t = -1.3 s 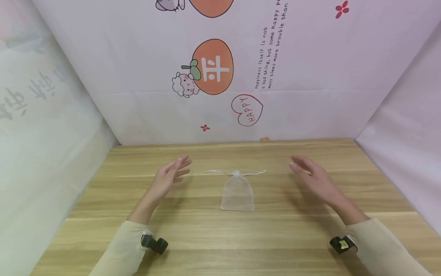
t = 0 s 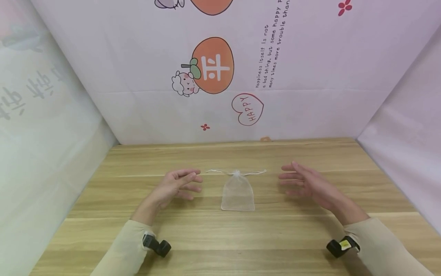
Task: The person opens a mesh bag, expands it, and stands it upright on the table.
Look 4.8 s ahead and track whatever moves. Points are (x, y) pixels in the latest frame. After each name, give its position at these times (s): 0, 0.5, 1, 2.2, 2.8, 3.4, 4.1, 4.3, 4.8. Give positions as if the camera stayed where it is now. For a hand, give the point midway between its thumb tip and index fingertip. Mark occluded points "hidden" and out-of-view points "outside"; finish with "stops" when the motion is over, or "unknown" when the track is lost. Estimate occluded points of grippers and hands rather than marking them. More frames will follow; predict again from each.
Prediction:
left hand: (203, 174) (204, 175) (205, 175) (218, 178) (227, 178) (231, 179) (236, 184) (238, 185) (241, 184)
right hand: (292, 166) (289, 171) (284, 178) (269, 180) (262, 182) (257, 182) (253, 184) stops

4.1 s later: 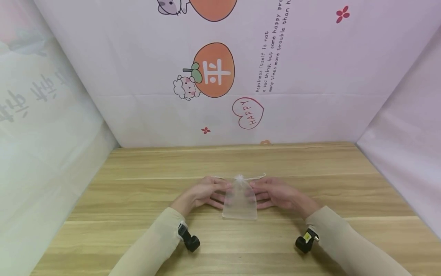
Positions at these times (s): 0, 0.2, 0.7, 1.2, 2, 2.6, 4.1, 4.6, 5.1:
right hand: (253, 187) (253, 186) (252, 186) (251, 187) (249, 184) (248, 181) stops

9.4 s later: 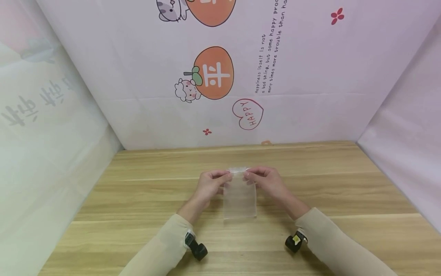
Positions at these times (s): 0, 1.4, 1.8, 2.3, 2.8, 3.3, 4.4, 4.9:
left hand: (236, 175) (233, 172) (232, 171) (232, 170) stops

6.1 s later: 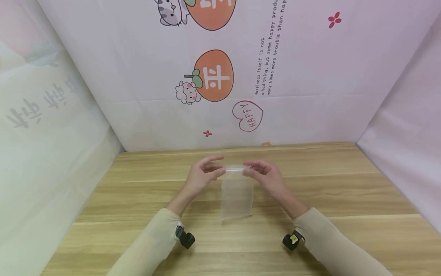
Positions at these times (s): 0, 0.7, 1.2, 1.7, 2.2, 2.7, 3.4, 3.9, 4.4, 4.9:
white mesh drawstring bag: (237, 193) (236, 194) (235, 194) (225, 197) (219, 196) (226, 197) (243, 202) (243, 204) stops
left hand: (229, 164) (232, 169) (231, 168) (228, 168) (228, 168) (230, 170) (236, 181) (234, 182) (235, 182) (234, 186)
right hand: (248, 168) (248, 169) (247, 170) (246, 177) (243, 182) (246, 180) (252, 178) (254, 179) stops

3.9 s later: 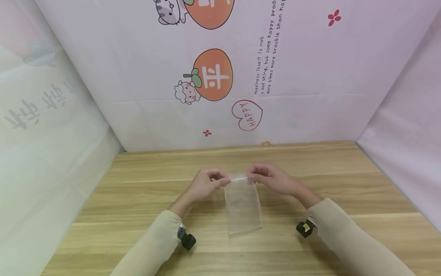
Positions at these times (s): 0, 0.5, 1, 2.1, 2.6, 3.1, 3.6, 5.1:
white mesh drawstring bag: (243, 204) (243, 204) (243, 207) (242, 201) (239, 197) (237, 197) (240, 194) (236, 189)
left hand: (234, 181) (235, 182) (233, 186) (234, 182) (232, 171) (229, 169) (230, 169) (225, 165)
right hand: (253, 179) (255, 178) (255, 180) (255, 173) (252, 168) (254, 168) (256, 167) (250, 182)

